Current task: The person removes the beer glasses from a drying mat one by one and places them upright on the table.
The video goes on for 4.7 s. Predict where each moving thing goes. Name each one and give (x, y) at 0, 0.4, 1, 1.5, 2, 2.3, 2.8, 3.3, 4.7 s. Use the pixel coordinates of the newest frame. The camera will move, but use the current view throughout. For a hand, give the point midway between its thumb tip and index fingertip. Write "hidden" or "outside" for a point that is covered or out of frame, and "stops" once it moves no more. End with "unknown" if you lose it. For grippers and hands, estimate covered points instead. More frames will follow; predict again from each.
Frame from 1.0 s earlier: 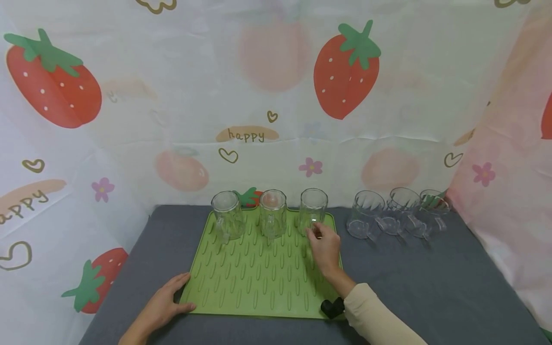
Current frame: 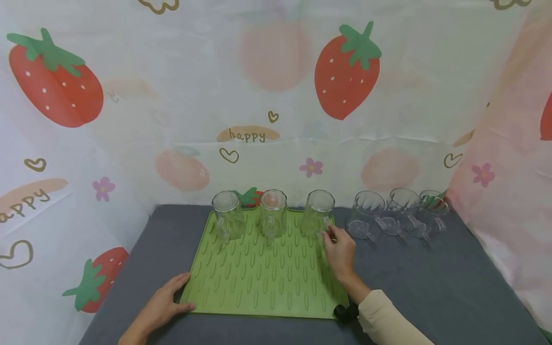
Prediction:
clear glass beer mug: (317, 214) (318, 214) (319, 211) (320, 208) (315, 213) (315, 215) (311, 215) (308, 215) (299, 222)
left hand: (198, 281) (197, 282) (197, 282) (197, 282) (197, 282) (198, 281) (205, 265) (218, 244) (267, 208)
right hand: (318, 225) (320, 223) (326, 222) (330, 220) (329, 226) (329, 228) (326, 230) (324, 231) (317, 238)

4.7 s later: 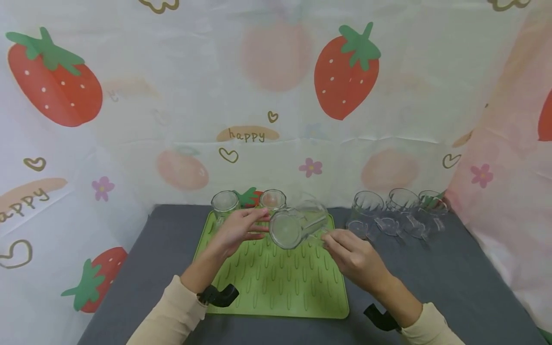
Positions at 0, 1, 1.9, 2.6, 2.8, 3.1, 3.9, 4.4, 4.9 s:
clear glass beer mug: (298, 222) (292, 232) (291, 228) (288, 226) (287, 231) (287, 236) (288, 238) (288, 239) (291, 235)
left hand: (266, 208) (287, 210) (283, 210) (275, 212) (274, 214) (274, 219) stops
right hand: (316, 238) (311, 243) (314, 236) (321, 221) (319, 221) (317, 223) (314, 227) stops

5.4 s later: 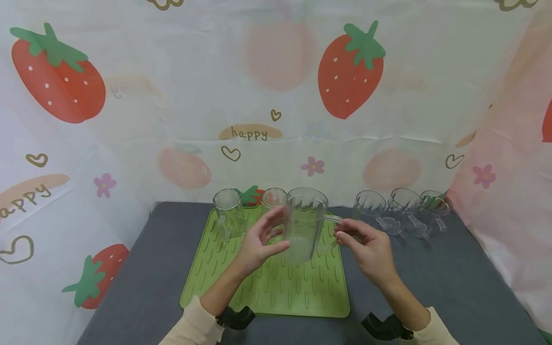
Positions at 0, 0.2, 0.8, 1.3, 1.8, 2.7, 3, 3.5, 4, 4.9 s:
clear glass beer mug: (303, 226) (314, 221) (346, 227) (360, 236) (366, 242) (369, 245) (369, 245) (368, 243) (368, 244) (370, 249)
left hand: (283, 220) (276, 222) (226, 230) (202, 245) (197, 262) (198, 281) stops
right hand: (330, 226) (340, 225) (368, 235) (379, 243) (384, 248) (384, 252) (382, 253) (380, 254) (377, 258) (384, 259)

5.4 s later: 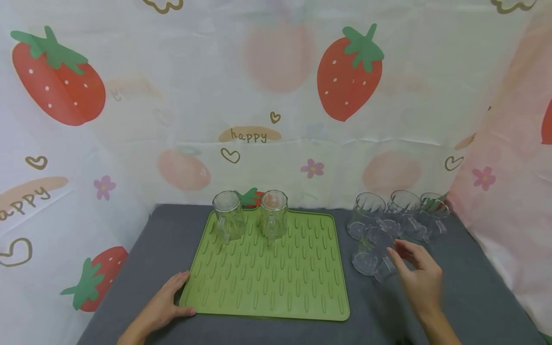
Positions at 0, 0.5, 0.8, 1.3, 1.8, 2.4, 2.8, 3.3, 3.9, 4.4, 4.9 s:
right hand: (380, 240) (339, 230) (315, 226) (288, 223) (272, 225) (265, 225) (267, 224) (274, 223) (278, 224) (282, 226) (290, 229)

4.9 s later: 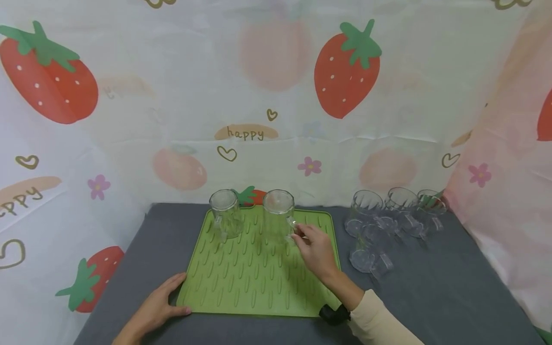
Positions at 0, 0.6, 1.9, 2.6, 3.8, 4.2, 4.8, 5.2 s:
clear glass beer mug: (279, 217) (289, 218) (302, 217) (302, 220) (294, 225) (292, 226) stops
left hand: (194, 283) (194, 283) (194, 283) (200, 255) (261, 201) (276, 204) (283, 206) (282, 206)
right hand: (288, 228) (302, 230) (319, 230) (321, 234) (315, 239) (312, 240) (311, 241) (311, 236)

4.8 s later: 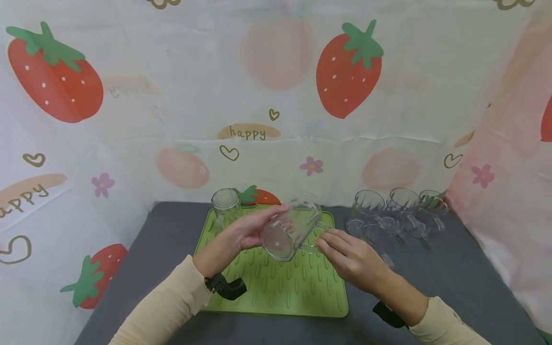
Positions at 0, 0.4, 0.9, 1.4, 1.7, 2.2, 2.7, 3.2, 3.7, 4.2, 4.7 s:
clear glass beer mug: (292, 227) (291, 225) (290, 222) (287, 230) (288, 235) (288, 236) (289, 235) (295, 227) (318, 211) (359, 202) (401, 208)
left hand: (284, 205) (283, 205) (279, 206) (276, 212) (278, 216) (278, 218) (278, 217) (278, 218) (261, 221) (227, 231) (200, 243)
right hand: (312, 240) (312, 235) (317, 225) (320, 219) (317, 222) (314, 225) (316, 226) (323, 224) (345, 215) (380, 214) (419, 224)

